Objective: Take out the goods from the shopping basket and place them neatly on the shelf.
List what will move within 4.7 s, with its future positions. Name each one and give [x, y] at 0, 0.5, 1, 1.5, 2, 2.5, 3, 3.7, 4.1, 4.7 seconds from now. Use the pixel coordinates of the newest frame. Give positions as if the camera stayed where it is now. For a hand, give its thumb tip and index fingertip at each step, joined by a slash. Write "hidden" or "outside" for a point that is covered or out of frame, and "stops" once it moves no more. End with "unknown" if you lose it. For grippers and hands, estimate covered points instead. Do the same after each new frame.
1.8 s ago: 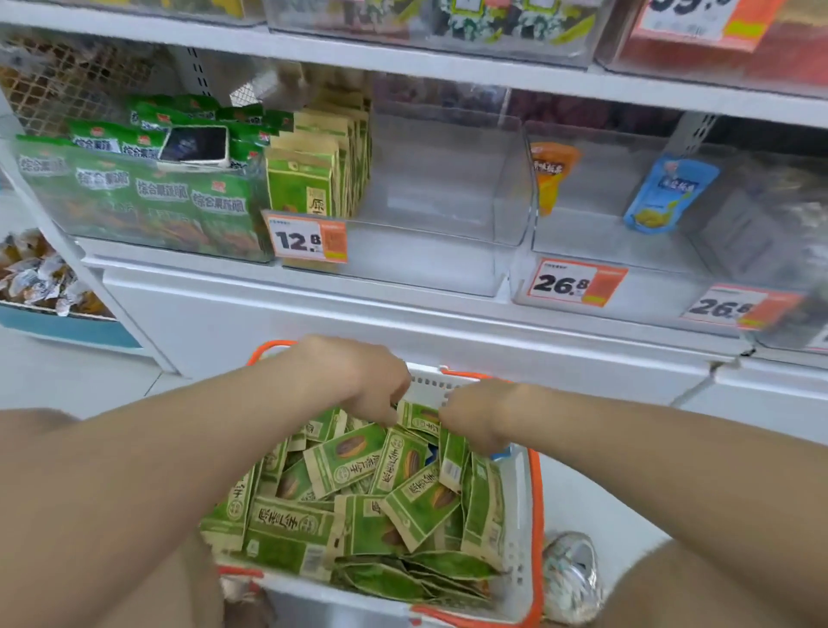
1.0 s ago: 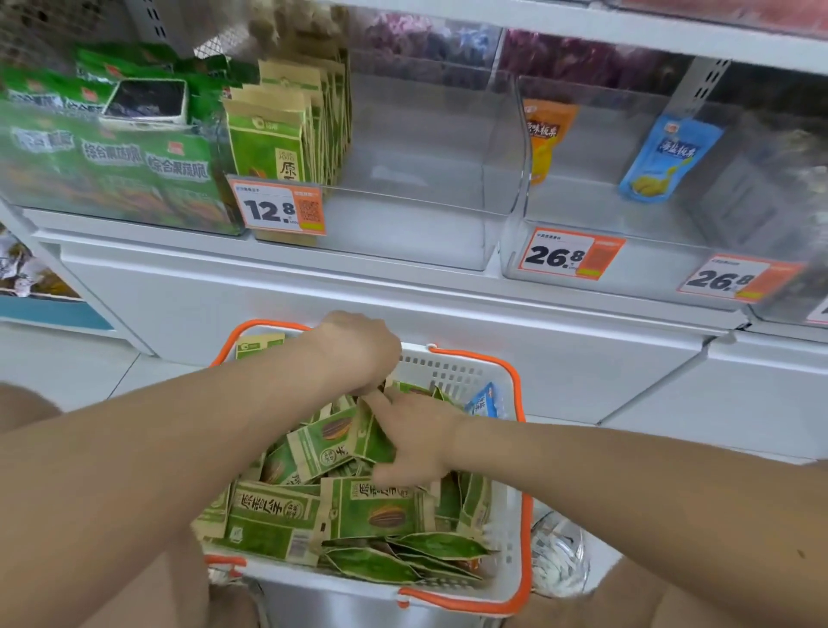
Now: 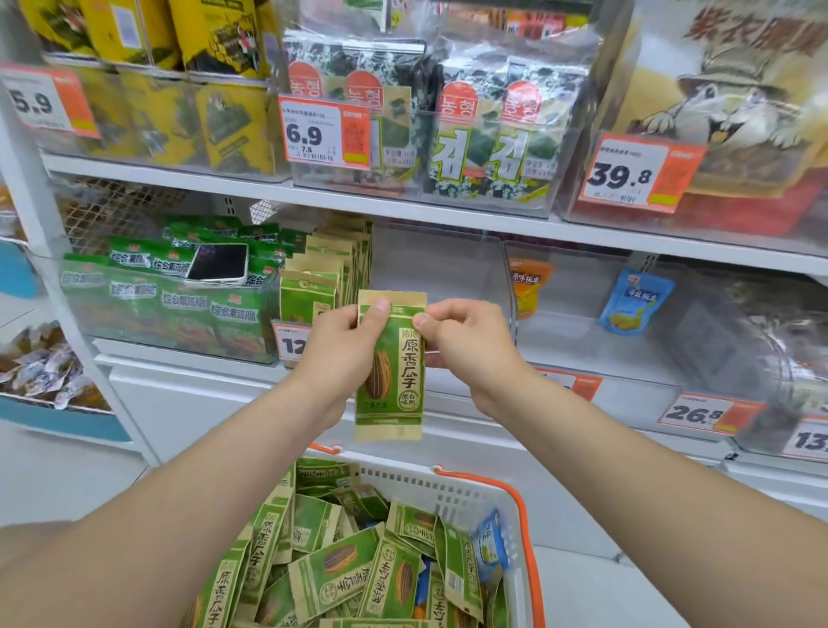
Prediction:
green sunflower seed packet: [391, 365] [390, 342] [424, 288] [400, 264] [389, 260] [388, 254] stops
green sunflower seed packet: [375, 623] [375, 623] [375, 623] [375, 623] [375, 623] [375, 623] [375, 623] [375, 623] outside [371, 403]
left hand: [381, 297]/[387, 332] [375, 283]/[390, 298] [356, 290]/[357, 268] [326, 291]/[338, 274] [326, 299]/[334, 296] [331, 298]/[336, 292] [371, 303]/[351, 306] [358, 509]/[341, 498] [358, 480]/[358, 486] [349, 340]/[321, 381]
right hand: [422, 319]/[414, 328] [401, 300]/[409, 324] [435, 271]/[438, 289] [414, 270]/[419, 259] [408, 262]/[423, 249] [398, 281]/[401, 263] [391, 275]/[391, 286] outside/[359, 604] outside/[369, 614] [382, 359]/[375, 353]

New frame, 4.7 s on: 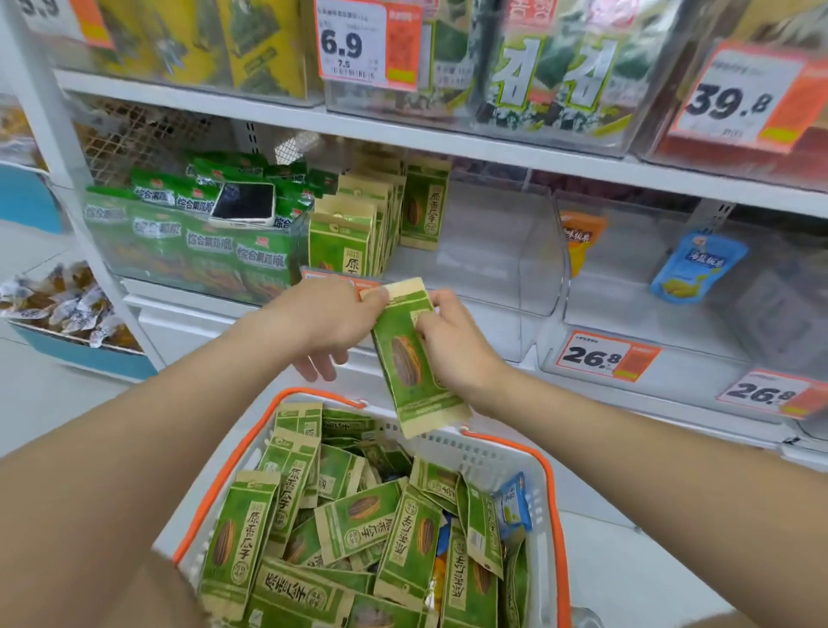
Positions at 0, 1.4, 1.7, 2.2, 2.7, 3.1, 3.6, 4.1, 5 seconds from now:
green sunflower seed packet: [417, 359] [425, 201] [420, 208] [420, 207] [419, 208] [419, 209] [417, 198] stops
left hand: [385, 290]/[353, 332] [378, 227]/[364, 220] [378, 226]/[365, 219] [380, 229]/[366, 219] [380, 230]/[366, 217] [382, 231]/[367, 215] [357, 217]/[342, 226] [289, 433]/[289, 436] [363, 377]/[362, 377]
right hand: [419, 313]/[411, 306] [443, 202]/[455, 177] [435, 199]/[458, 196] [441, 209]/[434, 210] [435, 223]/[426, 205] [429, 229]/[424, 211] [422, 225]/[412, 235] [358, 443]/[362, 450] [351, 411]/[381, 412]

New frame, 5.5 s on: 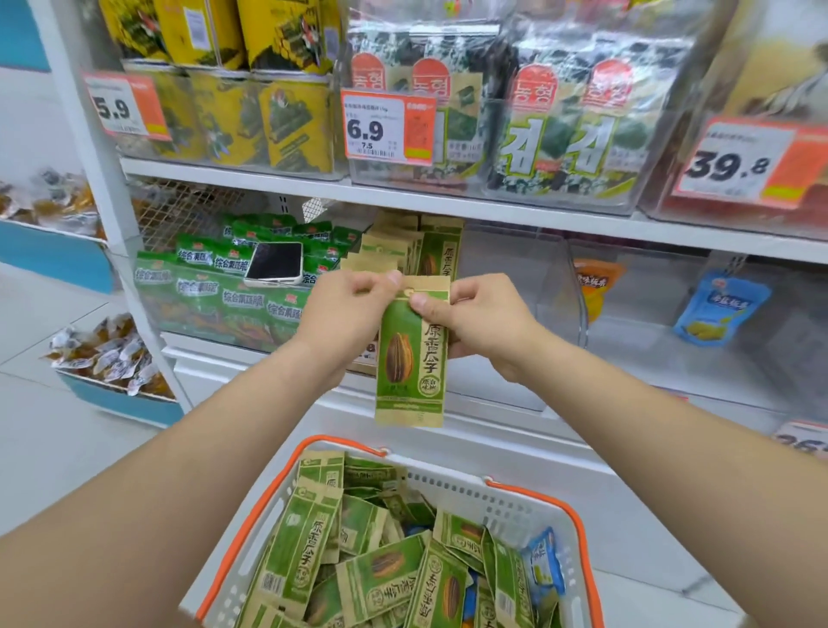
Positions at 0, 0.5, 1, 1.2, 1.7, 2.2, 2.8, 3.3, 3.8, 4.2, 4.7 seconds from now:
green sunflower seed packet: [413, 350] [414, 335] [461, 278] [454, 273] [435, 266] [440, 267] [435, 252] stops
green sunflower seed packet: [505, 579] [505, 579] [505, 579] [505, 579] [505, 579] [505, 579] [505, 579] [505, 579] [491, 541] [476, 531] [447, 319]
left hand: [400, 272]/[409, 296] [404, 252]/[391, 303] [410, 288]/[384, 251] [407, 275]/[390, 248] [400, 274]/[393, 267] [399, 274]/[393, 273] [414, 320]/[393, 324] [420, 496]/[411, 492] [439, 521]/[431, 518] [430, 540]/[449, 471] [450, 303]/[429, 335]
right hand: [413, 299]/[425, 317] [411, 312]/[414, 323] [475, 253]/[482, 261] [470, 266]/[479, 257] [452, 261]/[456, 250] [453, 263]/[465, 258] [426, 284]/[425, 288] [492, 544]/[482, 548] [520, 601]/[518, 592] [497, 485]/[487, 480] [528, 308]/[487, 267]

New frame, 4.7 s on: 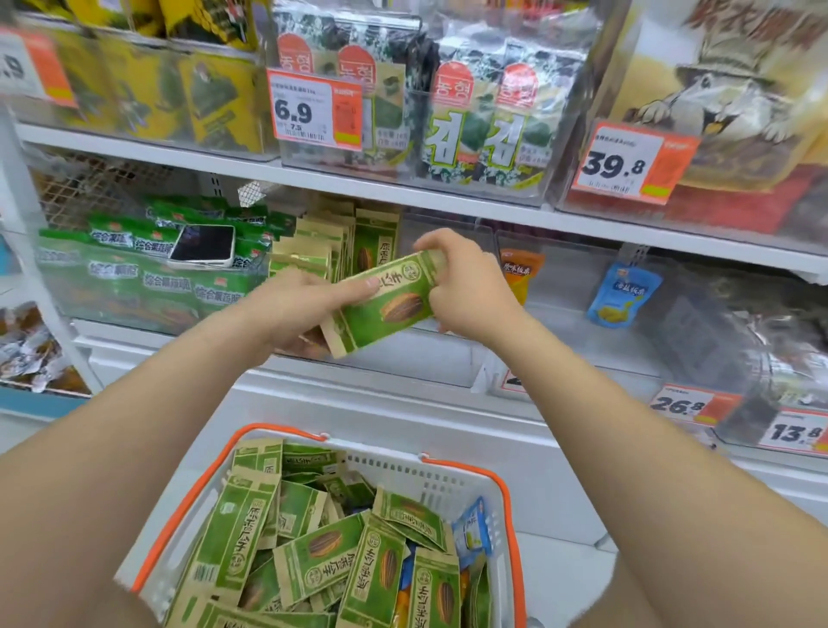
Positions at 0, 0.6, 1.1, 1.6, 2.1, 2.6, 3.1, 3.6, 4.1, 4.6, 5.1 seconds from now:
green sunflower seed packet: [382, 303] [383, 309] [400, 279] [381, 259] [373, 259] stops
green sunflower seed packet: outside outside outside outside outside outside outside outside outside [410, 480] [384, 372]
left hand: [377, 283]/[360, 315] [371, 226]/[353, 255] [349, 229]/[328, 264] [332, 274]/[311, 251] [331, 275]/[311, 255] [352, 276]/[336, 249] [377, 459]/[362, 462] outside outside [396, 432]/[391, 459] [372, 297]/[381, 342]
right hand: [450, 289]/[415, 251] [387, 262]/[374, 273] [417, 245]/[408, 268] [390, 242]/[395, 244] [393, 259]/[398, 244] [394, 275]/[397, 268] [432, 414]/[444, 424] [434, 536]/[447, 543] [432, 518]/[447, 527] [424, 537]/[418, 466] [383, 358]/[376, 344]

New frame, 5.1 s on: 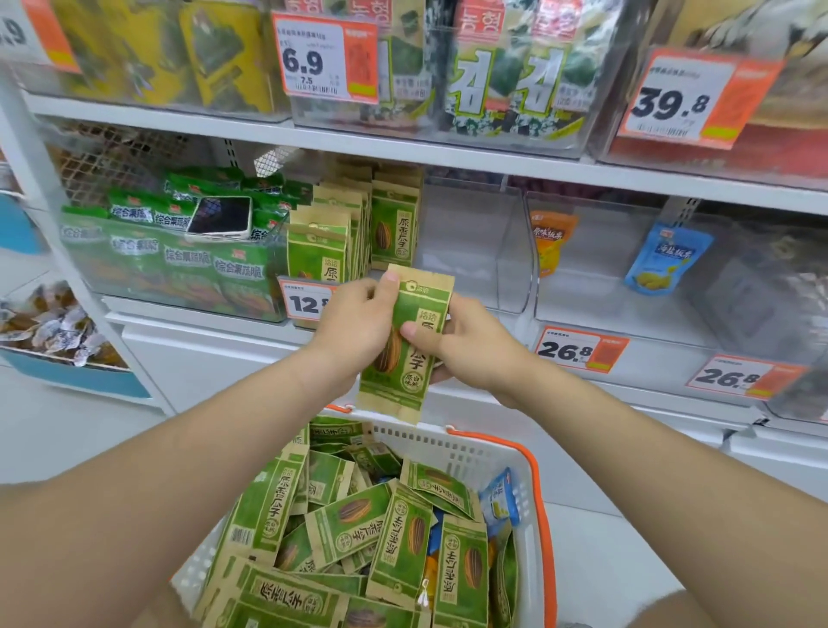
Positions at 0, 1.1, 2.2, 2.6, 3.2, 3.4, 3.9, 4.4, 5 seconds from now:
green sunflower seed packet: [408, 343] [432, 248] [392, 232] stops
green sunflower seed packet: [401, 546] [401, 546] [401, 546] [401, 546] [401, 546] [407, 544] [424, 522] [430, 444] [417, 276]
left hand: [393, 264]/[404, 313] [400, 232]/[382, 228] [355, 264]/[333, 219] [364, 240]/[373, 222] [400, 498]/[383, 510] [401, 548]/[400, 543] [397, 508]/[405, 493] [420, 400]/[425, 382] [360, 204]/[361, 253]
right hand: [406, 329]/[399, 315] [440, 214]/[432, 228] [404, 229]/[427, 230] [420, 244]/[405, 260] [467, 443]/[480, 453] [461, 445]/[470, 455] [461, 436]/[472, 443] [442, 447]/[440, 422] [429, 248]/[418, 279]

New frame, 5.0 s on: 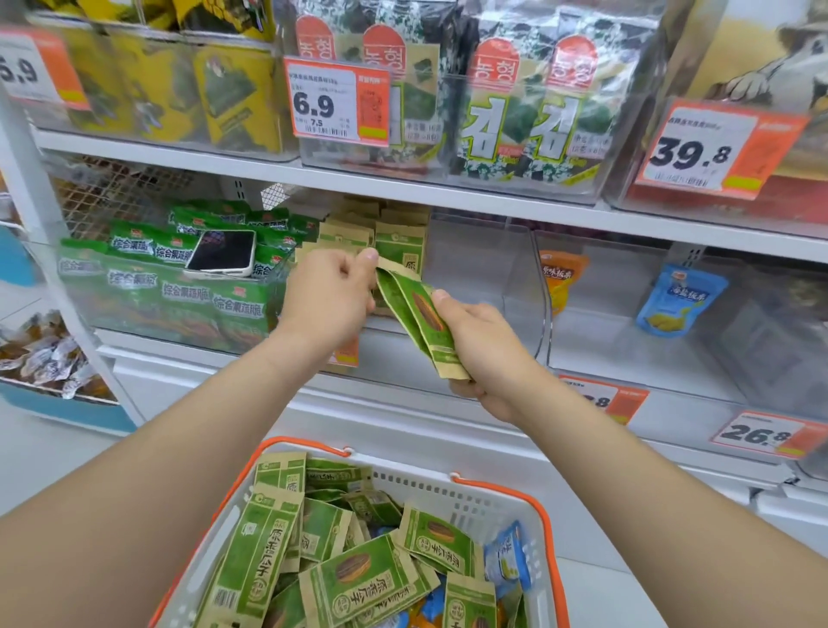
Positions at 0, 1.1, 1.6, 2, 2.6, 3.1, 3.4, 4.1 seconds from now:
green sunflower seed packet: [424, 321] [393, 276] stops
green sunflower seed packet: [440, 541] [440, 541] [440, 541] [440, 541] [440, 541] [453, 531] [444, 499] [429, 360]
left hand: [367, 247]/[367, 297] [358, 284]/[345, 255] [384, 271]/[376, 261] [414, 412]/[399, 421] [400, 555]/[429, 539] [421, 499]/[435, 505] [412, 454]/[427, 448] [403, 380]/[373, 346]
right hand: [438, 292]/[425, 324] [409, 284]/[420, 276] [433, 288]/[423, 292] [471, 442]/[471, 456] [473, 488]/[487, 501] [475, 480]/[492, 491] [490, 485]/[510, 477] [443, 340]/[470, 372]

